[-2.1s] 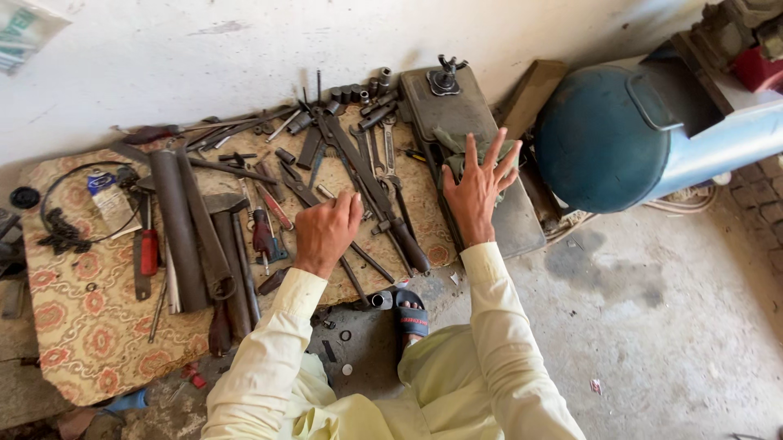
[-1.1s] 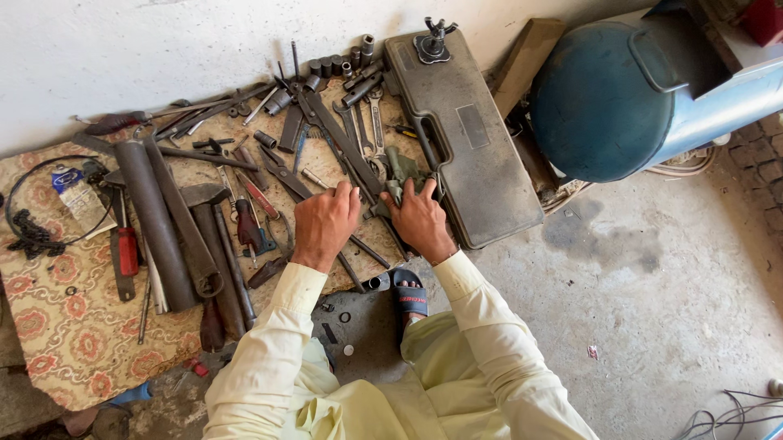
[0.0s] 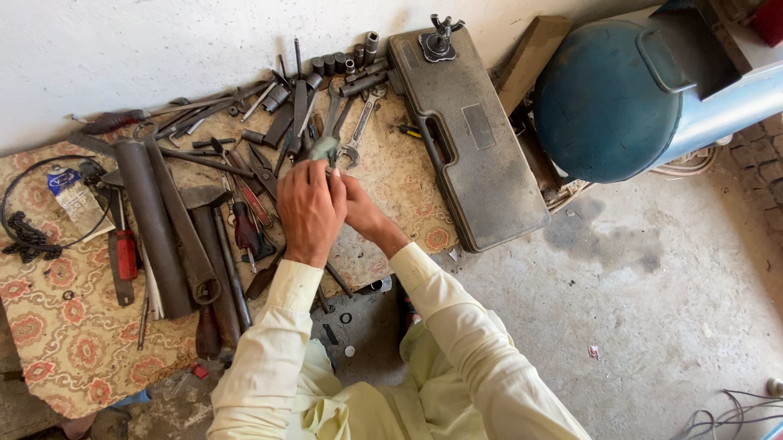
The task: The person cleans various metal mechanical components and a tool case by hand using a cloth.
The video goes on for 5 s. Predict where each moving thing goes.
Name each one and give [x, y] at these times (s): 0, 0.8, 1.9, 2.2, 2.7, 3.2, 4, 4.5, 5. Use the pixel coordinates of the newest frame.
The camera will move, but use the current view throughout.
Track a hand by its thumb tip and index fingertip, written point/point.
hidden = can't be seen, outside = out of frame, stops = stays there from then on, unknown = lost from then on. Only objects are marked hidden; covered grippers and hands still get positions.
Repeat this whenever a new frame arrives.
green cloth rag: [323, 152] [375, 111] [322, 159] [299, 153] [222, 92] [371, 81] [381, 59] [359, 83] [349, 81]
long file with wooden handle: [301, 122] [309, 148] [268, 154] [204, 147] [199, 163] [192, 189] stops
long metal snips: [269, 181] [269, 181] [260, 200] [304, 249] [266, 212] stops
left hand: [335, 166]/[323, 162] [361, 195]/[352, 183] [330, 215]/[325, 203] [280, 190]/[265, 184] [242, 172]/[235, 175] [301, 178]/[294, 170] [321, 184]/[312, 167] [338, 187]/[330, 169] [348, 189]/[339, 171]
right hand: [317, 194]/[310, 180] [381, 136]/[395, 102] [298, 130]/[302, 138] [270, 126]/[270, 136] [253, 91]/[233, 71] [371, 109]/[366, 85] [396, 71]/[392, 50] [378, 77]/[368, 70] [370, 92]/[368, 67]

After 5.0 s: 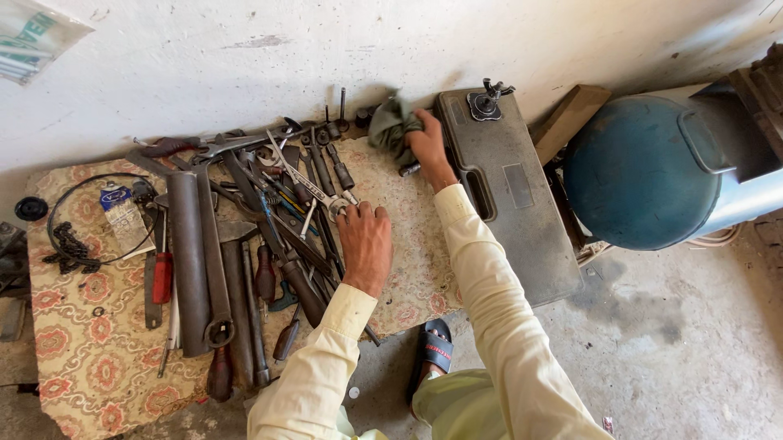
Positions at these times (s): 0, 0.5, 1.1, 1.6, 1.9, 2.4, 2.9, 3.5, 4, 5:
green cloth rag: [390, 126] [349, 140] [332, 133] [359, 120] [334, 133] [393, 123] [432, 99] [390, 126] [322, 110] [424, 121]
black metal component with wing nut: [486, 101] [486, 101] [486, 101] [486, 101] [486, 101] [486, 101] [490, 101] [397, 114] [221, 167] [221, 167]
left hand: [381, 230]/[374, 212] [384, 234]/[377, 221] [381, 238]/[380, 225] [381, 237]/[379, 227] [381, 237]/[378, 229] [376, 231]/[372, 223] [376, 233]/[370, 222] [386, 234]/[380, 224] [383, 233]/[377, 224] [390, 243]/[382, 231]
right hand: [409, 138]/[409, 114] [366, 148]/[356, 140] [357, 136]/[346, 123] [367, 142]/[364, 110] [351, 155]/[341, 128] [391, 133]/[388, 114] [451, 122]/[454, 101] [383, 123]/[389, 107] [322, 106]/[317, 82] [384, 138]/[411, 116]

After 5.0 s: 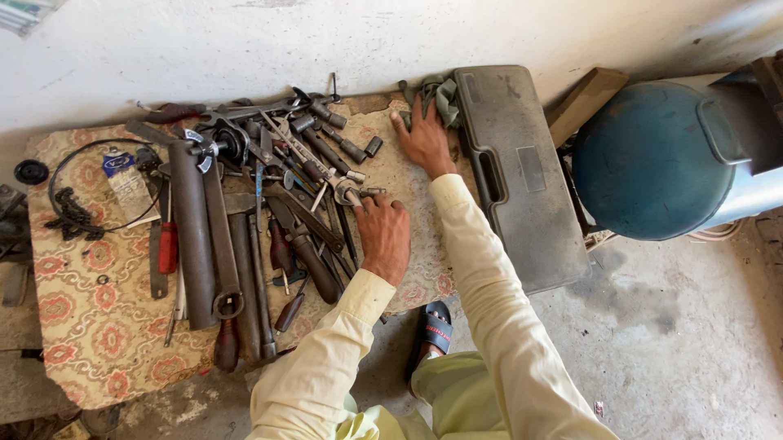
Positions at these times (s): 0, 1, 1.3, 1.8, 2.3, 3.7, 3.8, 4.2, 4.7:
green cloth rag: [434, 99] [427, 228] [418, 248] [419, 213] [412, 197] [406, 191] [401, 195] [391, 121] [434, 180]
left hand: [396, 224]/[388, 212] [395, 208]/[384, 202] [396, 212]/[390, 203] [411, 237]/[417, 204] [388, 230]/[393, 200] [425, 221]/[398, 187] [425, 232]/[399, 198] [426, 152]/[398, 119] [464, 221]/[446, 182]
right hand: [392, 115]/[421, 93] [402, 271]/[390, 249] [423, 250]/[414, 233] [423, 216]/[420, 206] [416, 230]/[413, 204] [475, 196]/[470, 188] [473, 197]/[468, 189] [479, 195]/[473, 185] [518, 190]/[515, 180]

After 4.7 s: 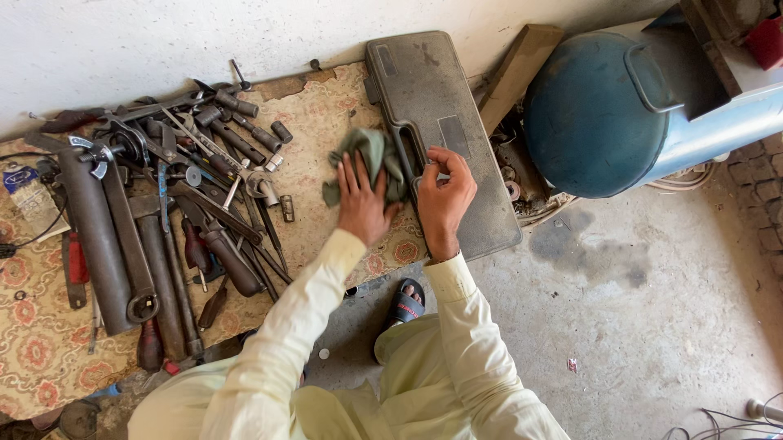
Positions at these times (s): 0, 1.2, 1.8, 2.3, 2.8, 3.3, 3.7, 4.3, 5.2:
green cloth rag: [367, 161] [351, 125] [356, 92] [391, 163] [391, 266] [391, 93] [397, 71] [500, 152] [392, 119]
grey plastic tool case: [443, 144] [437, 140] [443, 129] [441, 130] [449, 145] [451, 158] stops
left hand: [402, 201]/[381, 162] [377, 151]/[367, 122] [388, 113]/[368, 90] [431, 194]/[433, 158] [353, 278]/[395, 275] [385, 80]/[390, 33] [428, 76]/[435, 40] [488, 170]/[512, 171] [392, 137]/[394, 118]
right hand: [437, 162]/[432, 152] [402, 206]/[410, 170] [427, 173]/[438, 157] [423, 178]/[432, 160] [418, 194]/[422, 185] [406, 201]/[421, 186] [408, 208]/[424, 183] [396, 211]/[421, 175] [397, 205]/[422, 175]

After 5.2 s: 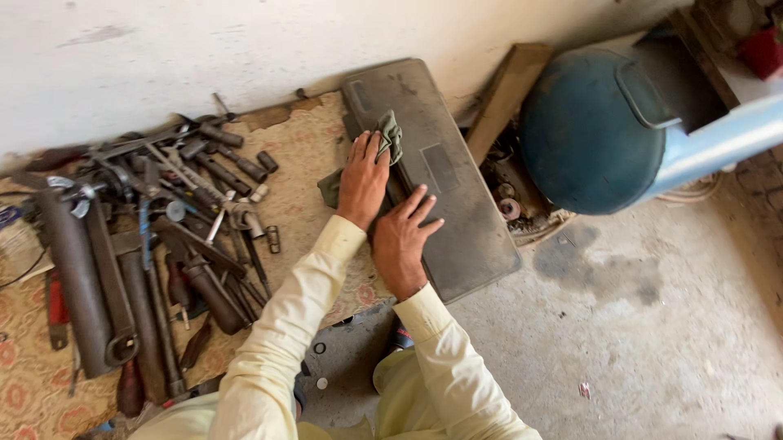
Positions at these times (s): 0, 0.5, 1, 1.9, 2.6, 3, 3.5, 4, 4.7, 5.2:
green cloth rag: [382, 144] [340, 147] [311, 152] [334, 155] [332, 241] [330, 167] [337, 214] [321, 241] [330, 210] [329, 232]
left hand: [382, 161]/[384, 143] [351, 132]/[344, 124] [309, 150]/[297, 155] [360, 173]/[351, 149] [357, 262]/[344, 232] [361, 182]/[345, 155] [369, 228]/[354, 198] [348, 246]/[331, 219] [281, 236]/[292, 223] [286, 243]/[287, 232]
right hand: [390, 228]/[413, 197] [373, 234]/[420, 207] [375, 233]/[422, 205] [403, 234]/[422, 202] [399, 232]/[421, 201] [397, 233]/[417, 205] [395, 231]/[412, 209] [393, 236]/[414, 209] [350, 226]/[340, 195] [330, 265]/[306, 245]

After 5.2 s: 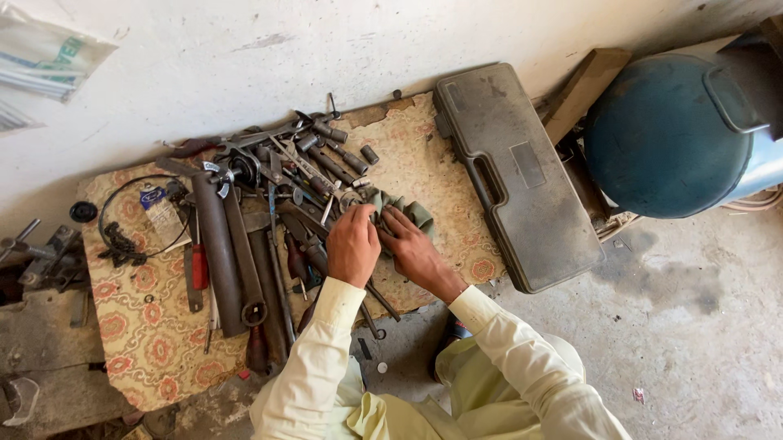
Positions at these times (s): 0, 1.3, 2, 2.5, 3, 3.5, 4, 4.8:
green cloth rag: [401, 214] [430, 189] [447, 188] [472, 196] [462, 182] [393, 224] [378, 206] [445, 194]
left hand: [367, 220]/[369, 210] [375, 225]/[375, 216] [377, 225]/[377, 218] [381, 230]/[383, 221] [384, 234]/[385, 223] [381, 226]/[377, 221] [373, 221]/[373, 216] [367, 218]/[365, 213]
right hand: [400, 245]/[380, 225] [439, 212]/[431, 191] [440, 218]/[443, 195] [478, 215]/[494, 196] [473, 193]/[476, 190] [405, 231]/[383, 214] [389, 239]/[375, 223] [456, 216]/[444, 205]

